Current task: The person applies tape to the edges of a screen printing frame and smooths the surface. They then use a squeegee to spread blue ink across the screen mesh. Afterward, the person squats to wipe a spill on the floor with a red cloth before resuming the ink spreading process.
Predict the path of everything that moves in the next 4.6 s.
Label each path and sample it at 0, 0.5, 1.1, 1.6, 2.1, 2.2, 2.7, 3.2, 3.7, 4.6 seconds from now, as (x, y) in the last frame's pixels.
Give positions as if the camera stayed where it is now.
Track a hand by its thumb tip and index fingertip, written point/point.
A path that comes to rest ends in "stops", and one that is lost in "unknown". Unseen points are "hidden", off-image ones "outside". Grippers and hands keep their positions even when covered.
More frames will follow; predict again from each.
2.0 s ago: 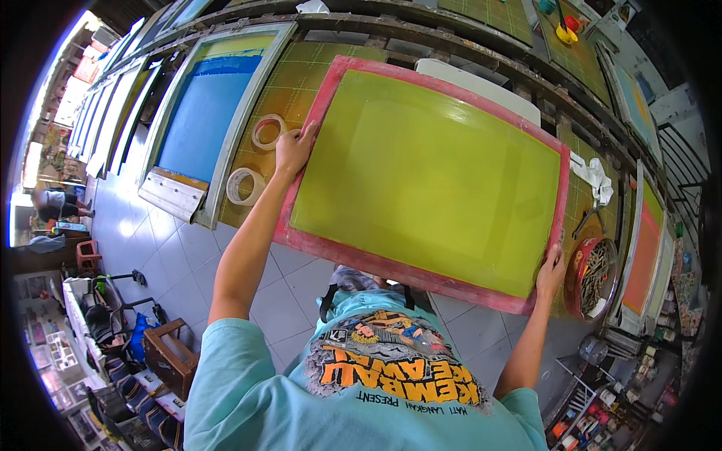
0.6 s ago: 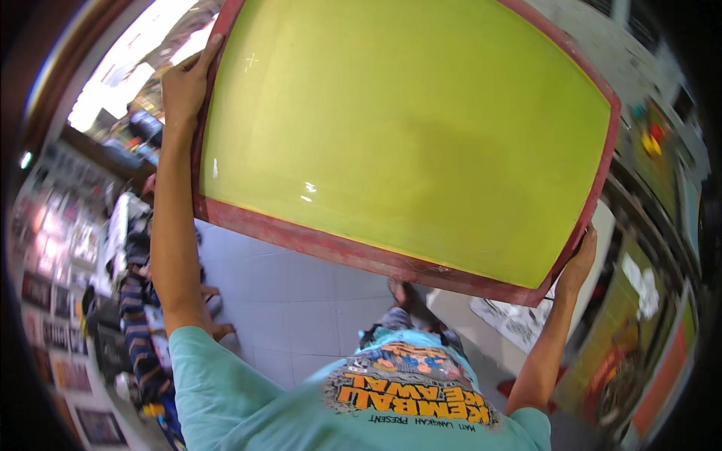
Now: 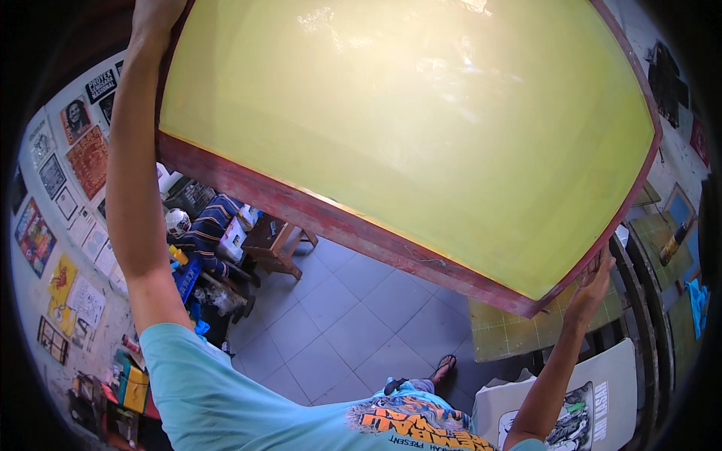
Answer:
red screen printing frame with yellow-green mesh: (406, 118) (496, 155) (526, 432) (525, 426) stops
clear tape roll with red-printed core: (531, 277) (531, 277) (531, 277) (531, 278) (535, 297) (493, 367) (462, 399) (468, 403) (391, 309) (465, 303)
left hand: outside outside (532, 323)/(530, 317) (524, 295)/(528, 284) (521, 317)/(521, 311) (471, 379)/(477, 371) (434, 414)/(443, 408) (438, 418)/(439, 409) (340, 383)/outside (454, 316)/(459, 308)
right hand: (612, 258)/(602, 236) (656, 360)/(655, 324) unknown

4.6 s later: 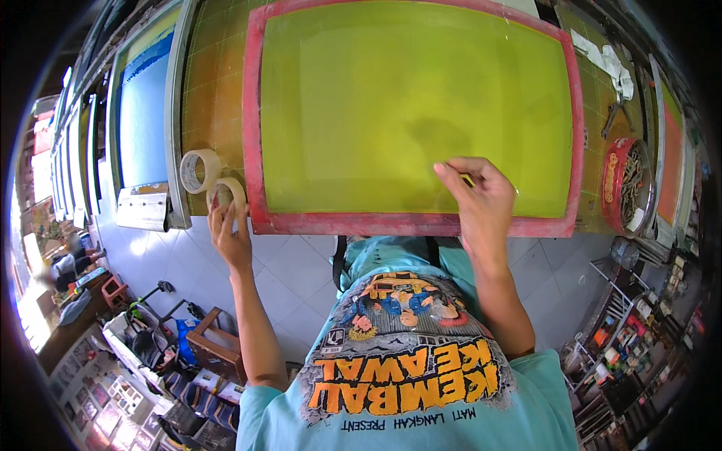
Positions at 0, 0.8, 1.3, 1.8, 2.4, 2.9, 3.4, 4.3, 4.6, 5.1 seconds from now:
small piece of clear tape: (460, 180) (454, 354) (495, 381) (530, 402) (577, 308) (502, 179) (443, 168) (413, 139) stops
left hand: (245, 209)/(235, 202) (409, 376)/(406, 358) outside (395, 161)/(389, 154) (401, 149)/(381, 125) (409, 169)/(440, 159) (405, 181)/(419, 167) (414, 180)/(396, 147) (415, 181)/(402, 147) (414, 176)/(409, 141)
right hand: (439, 169)/(448, 166) (475, 371)/(504, 369) outside (521, 406)/(545, 403) (566, 313)/(579, 305) (509, 196)/(574, 155) (457, 172)/(534, 110) (421, 138)/(461, 90) (421, 139)/(456, 93) (420, 138)/(453, 95)

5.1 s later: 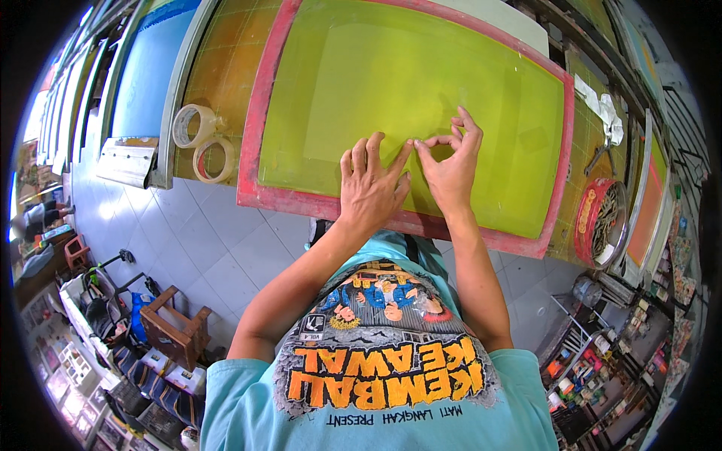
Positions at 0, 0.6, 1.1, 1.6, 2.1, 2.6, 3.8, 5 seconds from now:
red screen printing frame with yellow-green mesh: (415, 110) (415, 110) (415, 110) (421, 105) outside hidden hidden hidden
left hand: (405, 176)/(408, 143) (401, 176)/(385, 130) (299, 126)/(251, 113) (260, 104)/(234, 126) unknown
right hand: (418, 142)/(457, 109) (413, 134)/(472, 107) (558, 149)/(590, 179) (570, 183)/(591, 203) (555, 72)/(601, 100) unknown

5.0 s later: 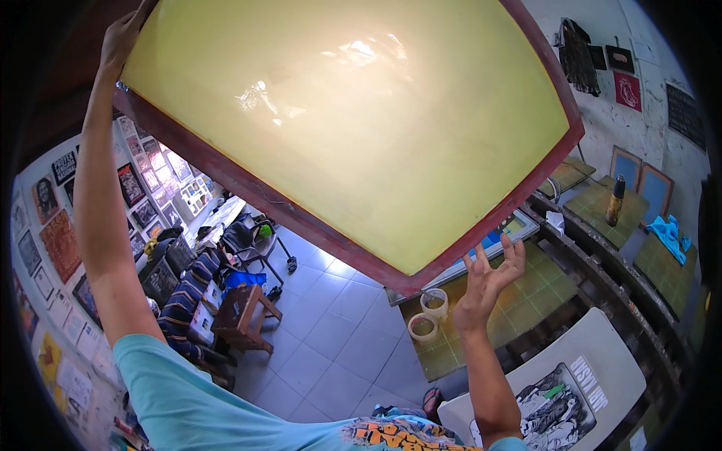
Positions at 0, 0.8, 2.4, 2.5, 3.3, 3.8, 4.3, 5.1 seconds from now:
red screen printing frame with yellow-green mesh: (355, 107) (378, 94) (343, 116) (340, 117) (305, 150) (346, 139) (337, 122) (352, 99)
left hand: (147, 3)/(149, 15) outside/(151, 1) (128, 25)/(133, 30) (128, 28)/(133, 34) (122, 71)/(124, 82) (162, 45)/(165, 57) (141, 58)/(145, 68) (143, 75)/(147, 83)
right hand: (477, 261)/(514, 240) (507, 253)/(541, 233) (437, 300)/(486, 264) (432, 302)/(482, 266) (391, 320)/(437, 284) (417, 318)/(463, 290) (414, 288)/(466, 255) (486, 236)/(520, 221)

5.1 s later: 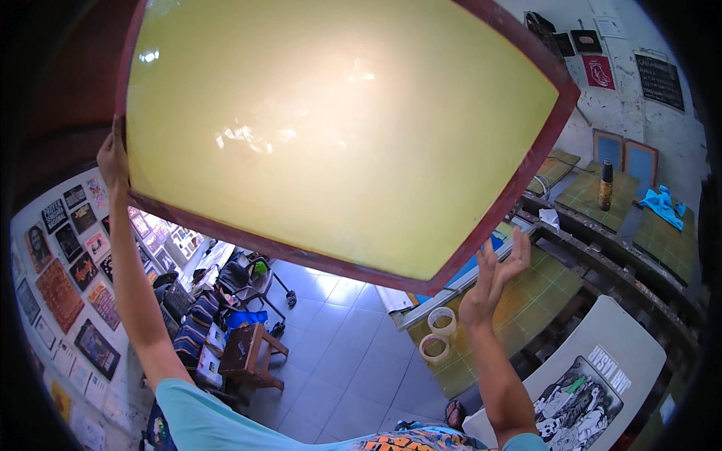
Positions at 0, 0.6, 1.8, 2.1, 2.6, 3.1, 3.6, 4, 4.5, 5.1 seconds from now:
red screen printing frame with yellow-green mesh: (333, 130) (354, 163) (399, 177) (403, 173) (428, 150) (440, 140) (436, 143) (485, 186) (556, 375) (545, 392)
left hand: (119, 121)/(125, 129) (166, 148)/(168, 165) (233, 135)/(231, 150) (242, 123)/(233, 133) (284, 33)/(259, 65) (298, 9)/(269, 46) (297, 23)/(269, 59) (346, 34)/(325, 65) (485, 302)/(471, 318) (492, 354)/(481, 354)
right hand: (489, 253)/(520, 230) (491, 293)/(512, 278) (528, 324)/(541, 316) (532, 323)/(543, 316) (554, 308)/(563, 304) (563, 305)/(571, 300) (558, 310)/(567, 305) (599, 358)/(606, 352) unknown

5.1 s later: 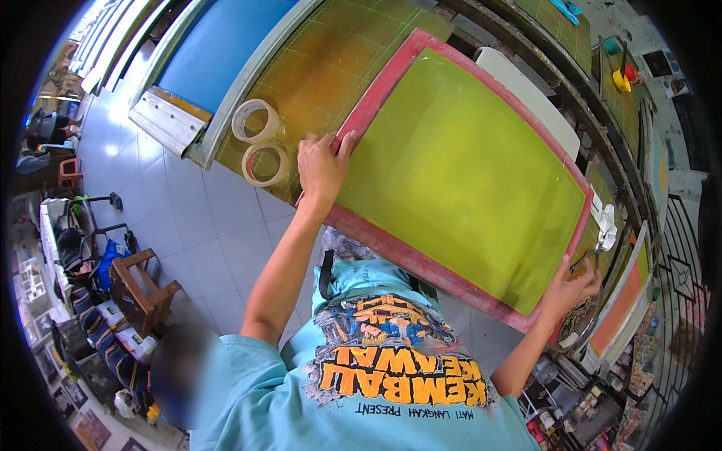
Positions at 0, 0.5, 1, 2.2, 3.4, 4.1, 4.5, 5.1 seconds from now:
red screen printing frame with yellow-green mesh: (463, 180) (469, 165) (469, 165) (469, 165) (469, 165) (469, 165) (469, 165) (509, 205)
small piece of clear tape: hidden (383, 232) (364, 217) (382, 199) (383, 198) (384, 197) hidden hidden
left hand: (353, 136)/(336, 139) (375, 243)/(392, 206) (363, 207)/(370, 186) (383, 191)/(377, 187) (382, 188)/(375, 182) (360, 203)/(379, 185) (358, 160)/(360, 123) (364, 142)/(330, 136)
right hand: (565, 256)/(587, 260) (384, 252)/(394, 239) (369, 223)/(378, 223) (386, 207)/(400, 219) (387, 205)/(403, 224) (366, 228)/(399, 217) (424, 257)/(449, 259) (555, 288)/(542, 299)

